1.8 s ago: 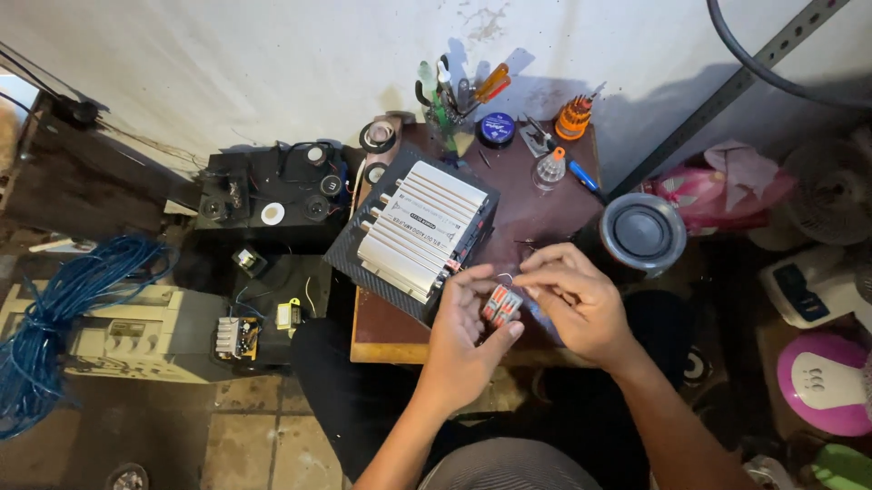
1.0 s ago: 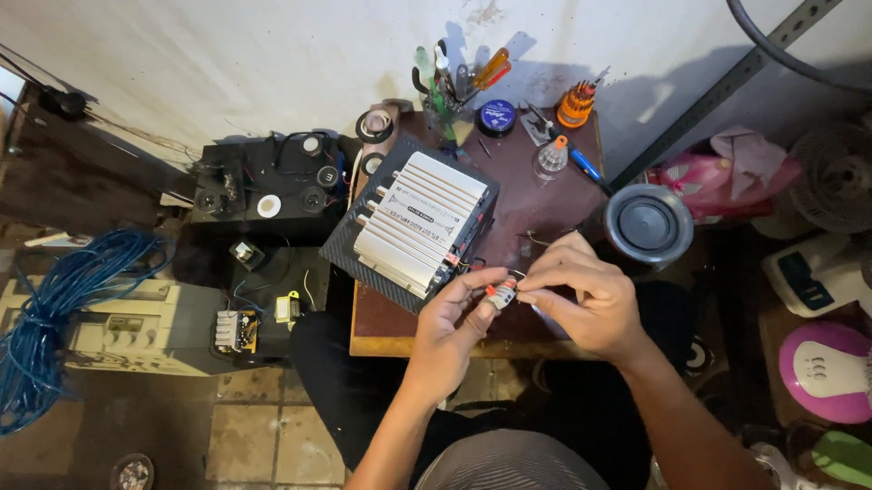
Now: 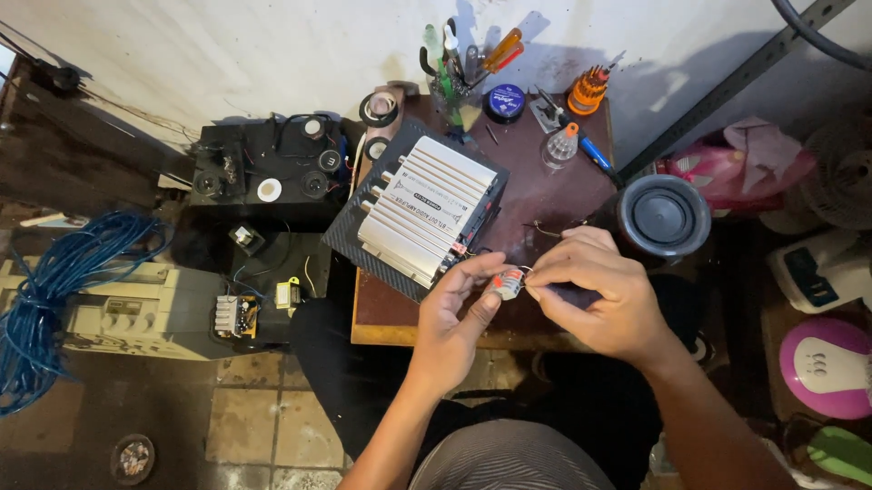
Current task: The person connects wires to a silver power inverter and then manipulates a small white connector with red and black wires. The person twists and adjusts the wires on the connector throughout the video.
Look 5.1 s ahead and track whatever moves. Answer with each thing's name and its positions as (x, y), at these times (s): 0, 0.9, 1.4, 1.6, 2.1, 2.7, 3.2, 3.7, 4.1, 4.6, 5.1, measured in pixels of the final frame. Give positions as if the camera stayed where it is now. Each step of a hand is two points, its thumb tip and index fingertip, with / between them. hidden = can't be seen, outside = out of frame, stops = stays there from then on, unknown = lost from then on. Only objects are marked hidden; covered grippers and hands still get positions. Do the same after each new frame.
left hand: (502, 295)/(503, 256) (505, 299)/(497, 253) (506, 298)/(498, 251) (507, 297)/(496, 251) (507, 296)/(495, 249) (505, 295)/(490, 245) (505, 294)/(496, 278) (507, 294)/(498, 280) (501, 290)/(498, 277) (500, 291)/(498, 279) (494, 287)/(512, 283)
right hand: (530, 285)/(528, 291) (535, 287)/(532, 266) (531, 287)/(529, 262) (530, 288)/(528, 261) (529, 287)/(521, 252) (528, 293)/(515, 242) (530, 287)/(524, 245) (526, 291)/(531, 272) (518, 288)/(526, 276) stops

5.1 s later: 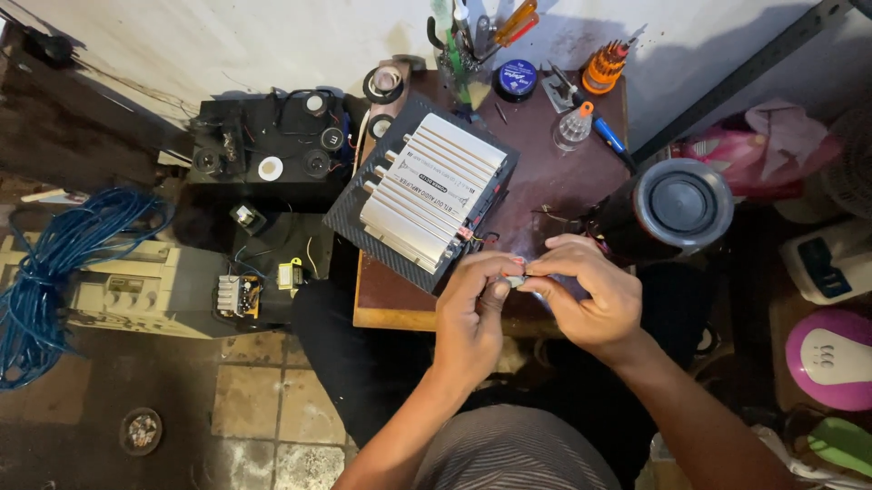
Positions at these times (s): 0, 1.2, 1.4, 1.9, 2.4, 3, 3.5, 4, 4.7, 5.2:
left hand: (501, 275)/(520, 272) (512, 286)/(491, 244) (509, 283)/(490, 242) (502, 280)/(502, 244) (506, 284)/(515, 255) (509, 284)/(517, 246) (507, 277)/(509, 274) (504, 283)/(503, 252) (500, 275)/(525, 255) (515, 285)/(535, 272)
right hand: (523, 273)/(530, 269) (538, 263)/(537, 246) (539, 261)/(543, 237) (530, 269)/(524, 271) (538, 279)/(525, 278) (537, 277)/(529, 271) (526, 275)/(517, 271) (533, 273)/(524, 268) (533, 284)/(529, 280) (536, 283)/(524, 289)

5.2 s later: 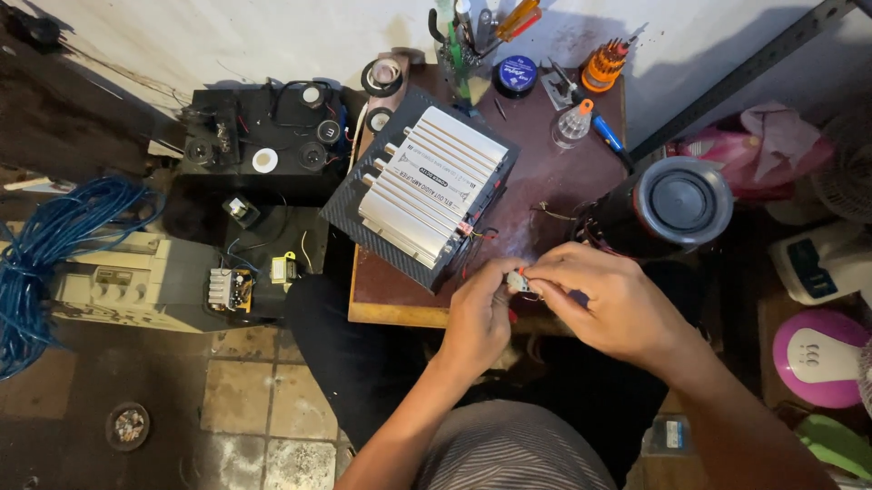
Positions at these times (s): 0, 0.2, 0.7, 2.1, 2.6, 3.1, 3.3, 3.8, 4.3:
left hand: (515, 280)/(535, 267) (514, 280)/(530, 269) (521, 284)/(524, 269) (523, 280)/(503, 274) (517, 276)/(500, 274) (527, 279)/(510, 265) stops
right hand: (538, 278)/(526, 284) (538, 275)/(527, 283) (541, 271)/(529, 277) (534, 304)/(548, 278) (538, 279)/(539, 275) (542, 256)/(528, 247) (534, 266)/(522, 257) (536, 269)/(532, 267) (538, 272)/(534, 272)

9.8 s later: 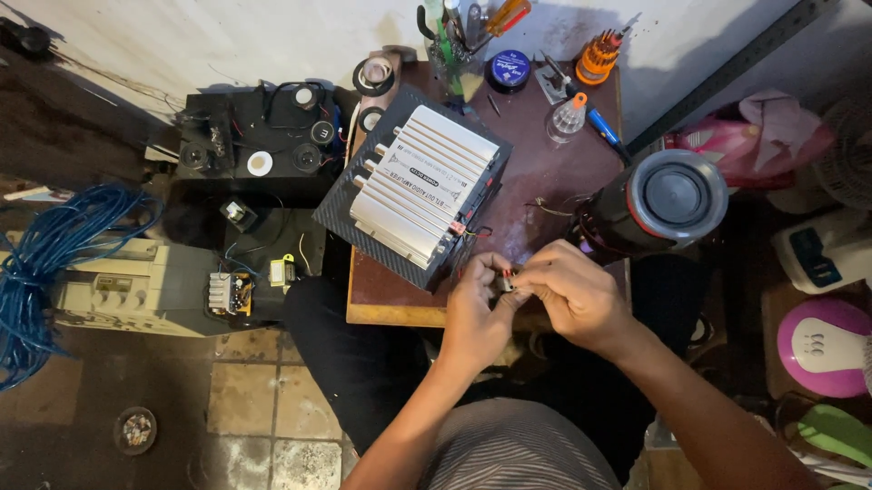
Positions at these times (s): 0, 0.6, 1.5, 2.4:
right hand: (517, 274)/(511, 286) (516, 268)/(508, 276) (530, 259)/(522, 265) (529, 275)/(525, 269)

